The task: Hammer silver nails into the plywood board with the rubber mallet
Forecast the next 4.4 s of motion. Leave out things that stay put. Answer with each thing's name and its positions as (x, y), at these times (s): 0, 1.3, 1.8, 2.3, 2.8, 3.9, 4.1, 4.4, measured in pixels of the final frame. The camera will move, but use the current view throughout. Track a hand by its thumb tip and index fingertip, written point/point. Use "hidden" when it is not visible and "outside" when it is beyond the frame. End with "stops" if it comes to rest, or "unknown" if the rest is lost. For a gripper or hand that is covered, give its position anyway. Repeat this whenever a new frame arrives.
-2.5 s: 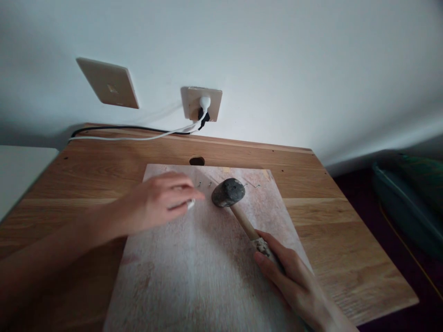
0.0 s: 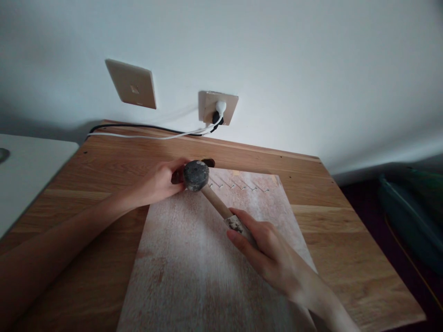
rubber mallet with black head: (226, 212) (269, 241) (303, 239) (349, 236) stops
plywood board: (218, 244) (218, 244) (218, 244) (218, 244) (218, 244) (218, 244) (219, 232) (257, 237)
left hand: (187, 182)/(196, 169) (190, 184)/(197, 176) (192, 186)/(197, 180) (187, 188)/(196, 181) (187, 184)/(194, 180) (187, 166)/(188, 160) (190, 165)/(190, 160) (216, 174)/(215, 171)
right hand: (229, 235)/(224, 212) (281, 268)/(263, 246) unknown

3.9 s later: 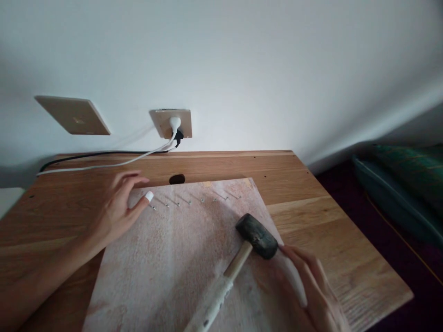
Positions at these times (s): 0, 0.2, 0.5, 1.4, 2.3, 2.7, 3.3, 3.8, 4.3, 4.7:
plywood board: (192, 256) (192, 255) (234, 251) (302, 228) (296, 222) (294, 222) (309, 235) (293, 222) stops
left hand: (147, 191)/(149, 183) (152, 189)/(153, 183) (182, 192)/(182, 188) (243, 194)/(244, 194) (242, 200)/(239, 202) (244, 202)/(240, 205) (241, 202)/(242, 200) (239, 199)/(240, 188) (239, 199)/(239, 189) (238, 186)/(238, 177)
right hand: (281, 272)/(276, 247) (268, 302)/(267, 272) (301, 280)/(293, 256) (382, 246)/(384, 237) (379, 247)/(377, 241) (369, 237)/(379, 234) unknown

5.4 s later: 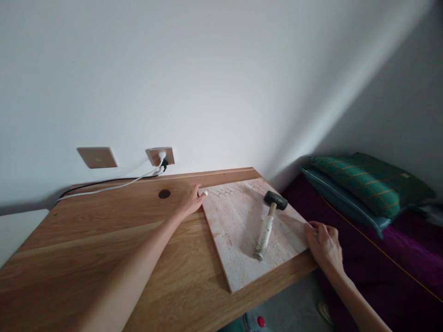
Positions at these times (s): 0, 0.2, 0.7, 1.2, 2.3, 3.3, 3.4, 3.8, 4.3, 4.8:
plywood board: (251, 225) (239, 232) (182, 253) (175, 260) stops
left hand: (203, 193)/(203, 187) (190, 197)/(191, 193) (131, 202)/(133, 203) (140, 217)/(146, 217) (141, 216)/(143, 219) (151, 215)/(159, 215) (151, 215)/(158, 215) (152, 215)/(156, 217) (154, 215)/(156, 218) (157, 229)/(154, 229)
right hand: (307, 225)/(307, 224) (300, 229)/(298, 228) (250, 244)/(250, 237) (177, 203)/(179, 206) (174, 209)/(172, 211) (172, 210)/(165, 212) (171, 214)/(166, 218) (168, 209)/(165, 211) (163, 212)/(163, 214) (165, 211)/(161, 215)

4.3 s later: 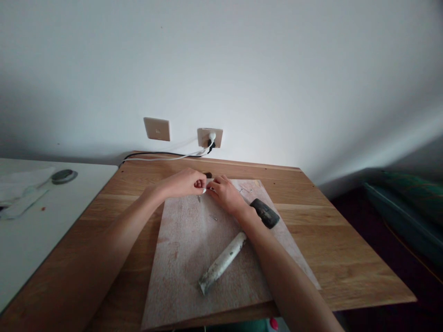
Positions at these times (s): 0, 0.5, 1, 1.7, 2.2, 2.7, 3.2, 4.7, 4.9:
left hand: (202, 190)/(203, 193) (208, 203)/(204, 203) (199, 188)/(201, 189) (197, 188)/(200, 188) (198, 191)/(202, 192) (199, 191)/(202, 191) (196, 181)/(200, 181) (195, 189)/(199, 188) (195, 189)/(199, 189)
right hand: (206, 190)/(206, 191) (209, 189)/(204, 192) (210, 191)/(203, 192) (209, 191)/(206, 191) (227, 185)/(233, 190) (223, 188)/(223, 190) (200, 202)/(197, 199) (238, 184)/(243, 189) (239, 188)/(244, 190)

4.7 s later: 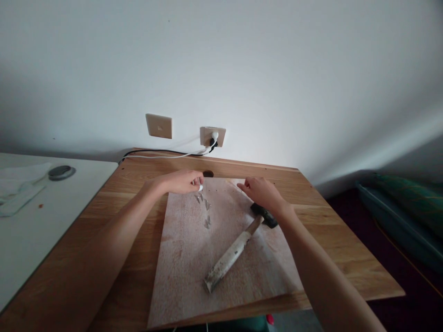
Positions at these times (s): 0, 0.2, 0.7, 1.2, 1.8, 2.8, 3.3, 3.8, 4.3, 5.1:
plywood board: (223, 235) (223, 235) (223, 235) (223, 235) (223, 235) (223, 235) (223, 234) (220, 235) (173, 233) (123, 231)
left hand: (199, 187)/(202, 187) (199, 188)/(202, 187) (199, 187)/(202, 186) (198, 187)/(201, 186) (198, 186)/(202, 186) (196, 177)/(195, 179) (174, 180)/(176, 176) (172, 178)/(172, 174) (133, 176)/(134, 181) (103, 169)/(100, 175)
right hand: (241, 184)/(245, 189) (241, 187)/(246, 189) (233, 189)/(230, 190) (237, 190)/(231, 186) (254, 186)/(251, 191) (260, 213)/(253, 210) (287, 274)/(290, 249) (279, 283)/(285, 254) (233, 285)/(246, 250) (181, 302)/(199, 254)

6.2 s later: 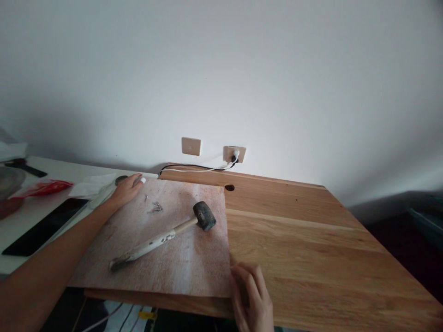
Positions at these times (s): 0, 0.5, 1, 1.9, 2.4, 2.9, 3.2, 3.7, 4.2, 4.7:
rubber mallet with black head: (170, 234) (170, 234) (170, 234) (170, 234) (170, 234) (277, 261) (295, 268) (314, 285) (309, 243) (306, 244)
plywood board: (163, 228) (165, 227) (181, 233) (247, 253) (254, 255) (254, 256) (250, 256) (243, 260) stops
left hand: (144, 179)/(144, 177) (144, 179)/(144, 178) (159, 183)/(159, 180) (209, 197)/(206, 194) (213, 201)/(213, 197) (218, 198)/(217, 194) (231, 199)/(230, 193) (225, 201)/(225, 200) (219, 202)/(222, 197) (219, 203)/(222, 197)
right hand: (236, 278)/(229, 271) (212, 291)/(216, 268) (235, 302)/(238, 271) (322, 290)/(321, 271) (298, 281)/(290, 258) (268, 257)/(265, 260) (286, 261)/(281, 264) (319, 292)/(291, 278) (297, 246)/(301, 257) (297, 248)/(304, 261)

